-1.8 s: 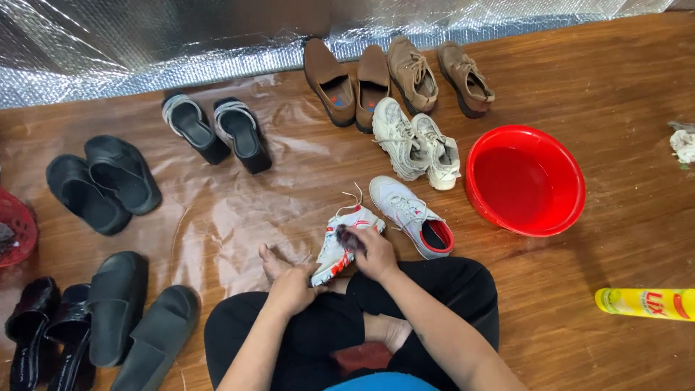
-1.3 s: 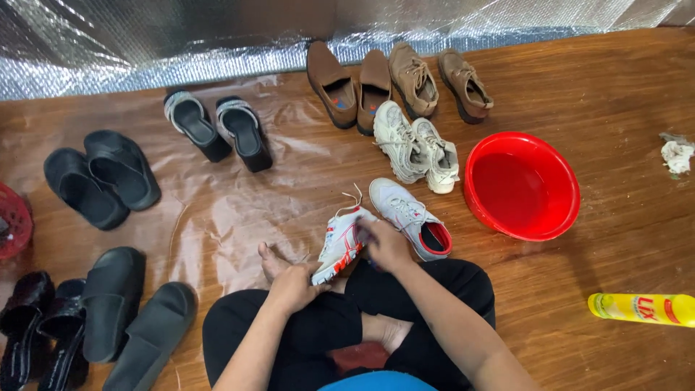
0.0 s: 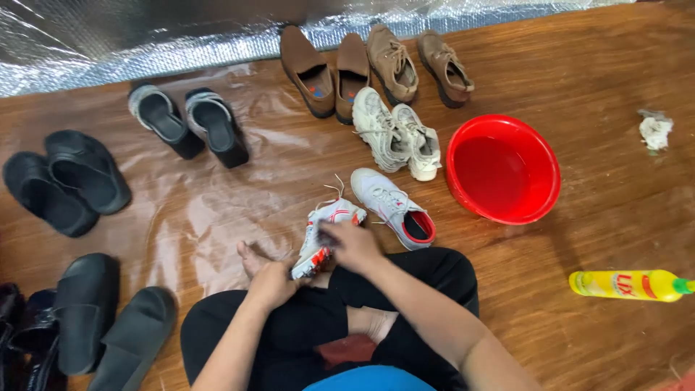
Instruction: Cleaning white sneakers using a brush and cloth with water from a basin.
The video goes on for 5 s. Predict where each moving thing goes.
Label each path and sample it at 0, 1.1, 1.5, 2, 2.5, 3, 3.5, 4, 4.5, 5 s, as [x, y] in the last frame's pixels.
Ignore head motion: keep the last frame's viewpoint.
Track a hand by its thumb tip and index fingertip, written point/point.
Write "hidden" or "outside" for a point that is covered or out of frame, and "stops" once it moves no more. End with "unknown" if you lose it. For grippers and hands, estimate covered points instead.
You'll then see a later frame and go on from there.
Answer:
dark patterned cloth: [328, 238] [348, 226] [308, 262] [363, 236] [296, 261] [339, 235] [333, 230] [341, 228] [368, 226] [370, 226]
left hand: [302, 283]/[299, 260] [295, 279]/[301, 257] [298, 279]/[297, 259] [308, 272]/[303, 253] [304, 275]/[299, 258] [308, 272]/[303, 252] [306, 274]/[303, 253] [306, 274]/[306, 253] [299, 278]/[305, 255] [291, 271]/[307, 256]
right hand: [337, 242]/[323, 227] [346, 228]/[352, 220] [320, 262]/[308, 243] [363, 206]/[373, 208] [302, 277]/[291, 255] [340, 235]/[337, 219] [340, 245]/[330, 226] [348, 238]/[342, 220] [366, 215]/[372, 207] [372, 209]/[376, 205]

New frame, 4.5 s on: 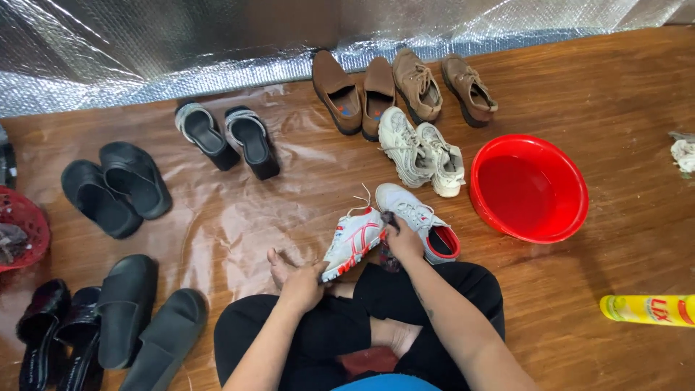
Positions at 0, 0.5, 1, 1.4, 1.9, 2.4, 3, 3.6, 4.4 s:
white sneaker with red trim: [352, 241] [356, 241] [364, 230] [336, 236] [364, 227] [337, 223] [331, 252] [331, 228] [342, 254]
dark patterned cloth: [389, 237] [391, 237] [388, 237] [386, 232] [409, 225] [407, 228] [336, 227] [355, 245] [365, 245]
left hand: [322, 284]/[328, 262] [314, 278]/[329, 264] [360, 249]/[354, 227] [379, 224]/[369, 213] [376, 205]/[369, 201] [327, 234]/[323, 228] [310, 233]/[331, 230] [302, 231]/[327, 218] [336, 247]/[347, 234]
right hand: [387, 225]/[393, 218] [393, 220]/[398, 216] [387, 219]/[393, 212] [386, 217]/[391, 210] [415, 205]/[426, 198] [405, 224]/[415, 209] [338, 245]/[331, 219] [355, 265]/[346, 240] [362, 270]/[357, 243]

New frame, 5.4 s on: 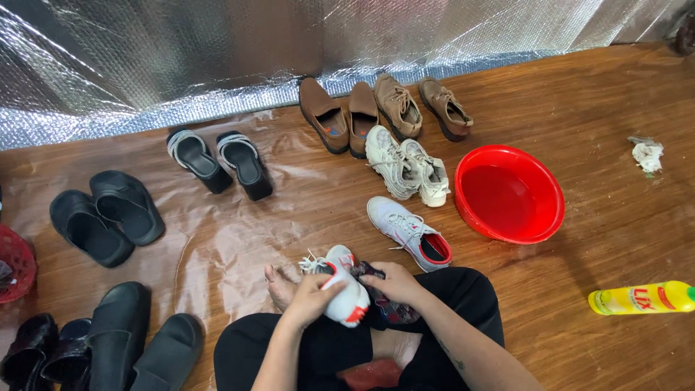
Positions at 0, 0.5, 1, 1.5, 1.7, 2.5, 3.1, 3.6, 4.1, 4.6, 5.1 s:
white sneaker with red trim: [344, 289] [348, 273] [335, 270] [321, 278] [317, 283] [332, 280] [333, 280] [327, 279] [327, 283] stops
dark patterned cloth: [383, 299] [390, 275] [320, 271] [344, 252] [324, 263] [366, 262] [366, 262] [355, 265] [352, 267] [362, 267] [365, 262]
left hand: [340, 285]/[337, 292] [340, 275]/[335, 278] [306, 260]/[305, 278] [297, 261]/[297, 273] [295, 263]/[295, 276] [313, 267]/[309, 282] [317, 262]/[311, 282] [313, 262]/[307, 279] [319, 268]/[312, 283] [320, 270]/[311, 285] [337, 276]/[321, 287]
right hand: [365, 279]/[364, 279] [390, 244]/[393, 243] [323, 288]/[320, 262] [340, 261]/[344, 250] [328, 275]/[326, 256] [363, 247]/[370, 244] [364, 251]/[369, 245] [353, 261]/[357, 249] [352, 270]/[352, 256] [359, 263]/[361, 253] [361, 250]/[366, 245]

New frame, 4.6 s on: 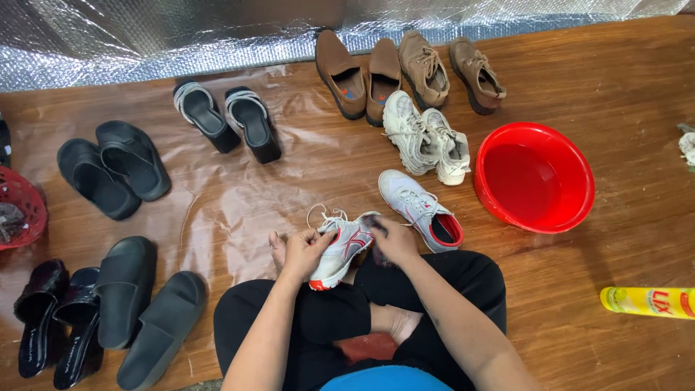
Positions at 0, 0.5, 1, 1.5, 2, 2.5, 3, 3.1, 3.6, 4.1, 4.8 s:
white sneaker with red trim: [343, 250] [342, 251] [359, 240] [346, 225] [321, 208] [323, 211] [325, 214] [320, 211] [324, 214] [326, 217] [330, 218]
dark patterned cloth: [375, 236] [378, 231] [376, 228] [371, 237] [382, 242] [340, 244] [354, 204] [338, 243] [356, 217] [380, 186] [361, 192]
left hand: [333, 235]/[323, 250] [350, 243]/[332, 253] [343, 200]/[361, 220] [319, 209]/[328, 220] [303, 230]/[291, 215] [299, 223]/[279, 227] [297, 225]/[295, 213] [298, 224]/[280, 220] [301, 232]/[297, 216] [303, 228]/[310, 214] [302, 224]/[313, 211]
right hand: [372, 232]/[375, 222] [376, 219]/[380, 214] [372, 219]/[377, 214] [363, 241]/[364, 227] [373, 231]/[377, 212] [340, 262]/[336, 236] [350, 224]/[353, 196] [337, 258]/[335, 233] [354, 234]/[355, 208] [374, 188]/[383, 165] [359, 211]/[362, 182]

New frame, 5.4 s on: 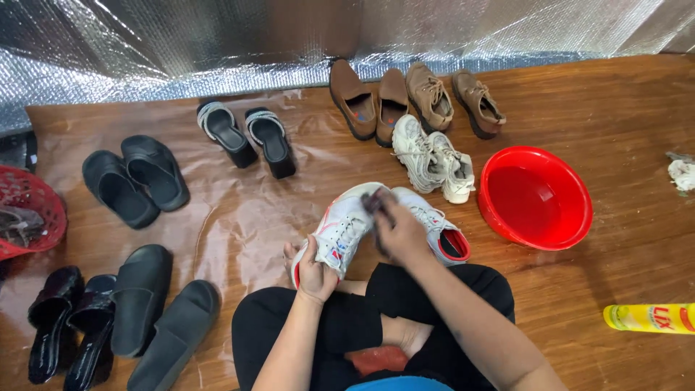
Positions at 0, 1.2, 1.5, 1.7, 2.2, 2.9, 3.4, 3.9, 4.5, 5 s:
white sneaker with red trim: [340, 230] [347, 238] [350, 231] [343, 236] [337, 233] [350, 238] [337, 249] [338, 256] [332, 247] [332, 245]
dark patterned cloth: [377, 211] [388, 197] [343, 259] [360, 227] [345, 260] [357, 242] [361, 254] [392, 239] [405, 232] [405, 232]
left hand: [305, 232]/[329, 222] [326, 235]/[346, 227] [301, 235]/[334, 230] [310, 236]/[338, 228] [302, 238]/[334, 227] [314, 239]/[346, 233] [365, 267]/[363, 277] [364, 260]/[356, 258] [339, 234]/[338, 247] [342, 243]/[345, 253]
right hand: [375, 223]/[375, 198] [387, 215]/[387, 190] [350, 280]/[336, 253] [368, 238]/[361, 215] [349, 266]/[346, 244] [359, 249]/[356, 227] [362, 269]/[355, 244] [389, 235]/[397, 222] [446, 248]/[468, 230] [493, 350]/[500, 338]

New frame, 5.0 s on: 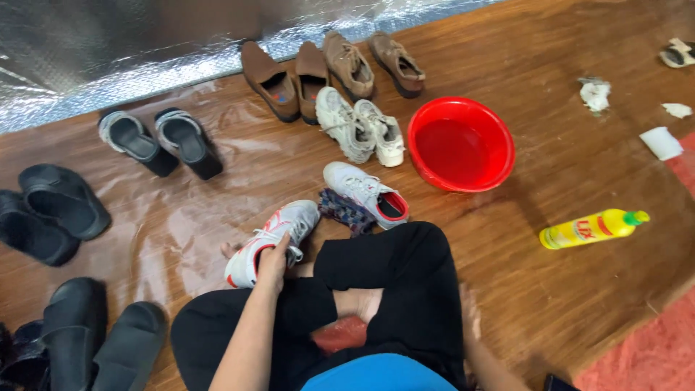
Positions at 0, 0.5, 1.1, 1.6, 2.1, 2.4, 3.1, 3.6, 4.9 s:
white sneaker with red trim: [275, 239] [272, 241] [274, 244] [274, 221] [277, 214] [280, 219] [285, 223] [290, 223] [277, 212]
toothbrush: hidden hidden [474, 213] [347, 216] [348, 210] [350, 206] [465, 166] [464, 174] [442, 183]
left hand: [284, 235]/[291, 244] [290, 237]/[281, 244] [286, 242]/[284, 247] [256, 225]/[268, 226] [244, 212]/[267, 214] [263, 225]/[262, 216] [292, 266]/[267, 234] [289, 251]/[280, 252] [291, 252]/[251, 227]
right hand: [456, 299]/[461, 286] [452, 323]/[461, 309] [472, 204]/[482, 191] [355, 226]/[353, 220] [344, 217]/[353, 211] [348, 214]/[357, 209] [468, 179]/[470, 177] [462, 192]/[464, 191] [443, 205]/[445, 207]

